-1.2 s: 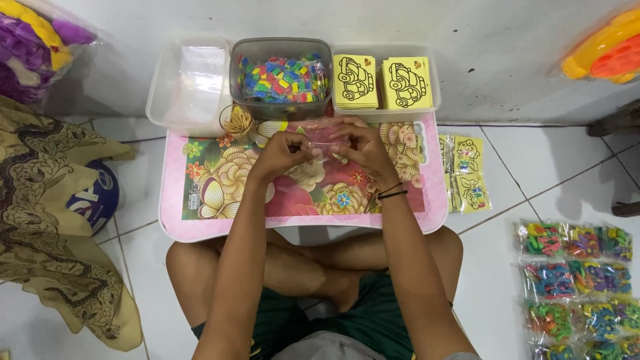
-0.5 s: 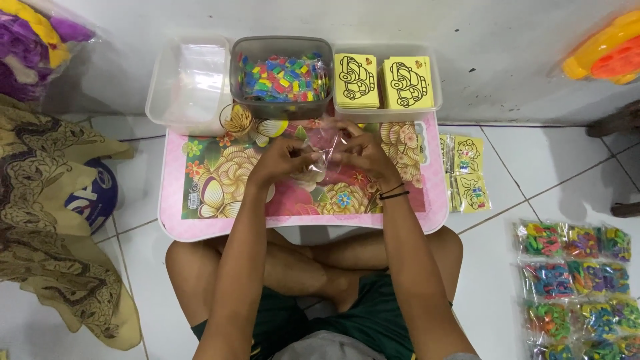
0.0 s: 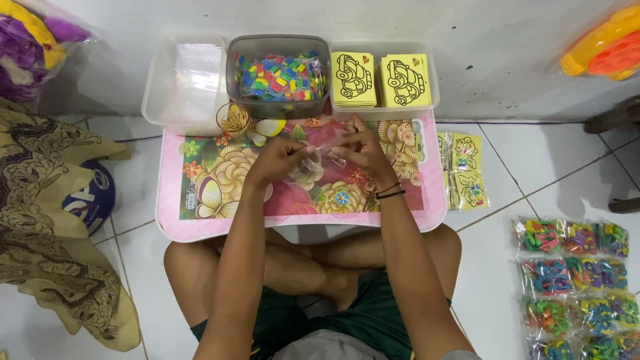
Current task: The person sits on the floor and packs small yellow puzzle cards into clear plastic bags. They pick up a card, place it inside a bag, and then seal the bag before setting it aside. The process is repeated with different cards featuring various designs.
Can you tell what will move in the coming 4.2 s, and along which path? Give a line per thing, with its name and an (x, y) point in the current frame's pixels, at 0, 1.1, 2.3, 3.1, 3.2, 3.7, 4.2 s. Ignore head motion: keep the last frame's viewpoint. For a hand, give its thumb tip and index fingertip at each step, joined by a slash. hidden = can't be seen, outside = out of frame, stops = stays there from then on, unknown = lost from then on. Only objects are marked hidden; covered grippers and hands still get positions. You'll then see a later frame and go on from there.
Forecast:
clear plastic bag: (319, 152) (322, 144) (318, 142) (328, 136) (327, 135) (327, 138) (321, 140)
yellow card with car drawing: (353, 77) (353, 77) (355, 76) (396, 102) (391, 119) (391, 112) (381, 114)
left hand: (314, 151)/(301, 172) (312, 157)/(311, 160) stops
right hand: (332, 153)/(337, 156) (339, 138)/(342, 155) (359, 91)/(379, 79) (378, 115)/(429, 86) (376, 128)/(429, 104) (398, 125)/(411, 125) (386, 127)/(400, 122)

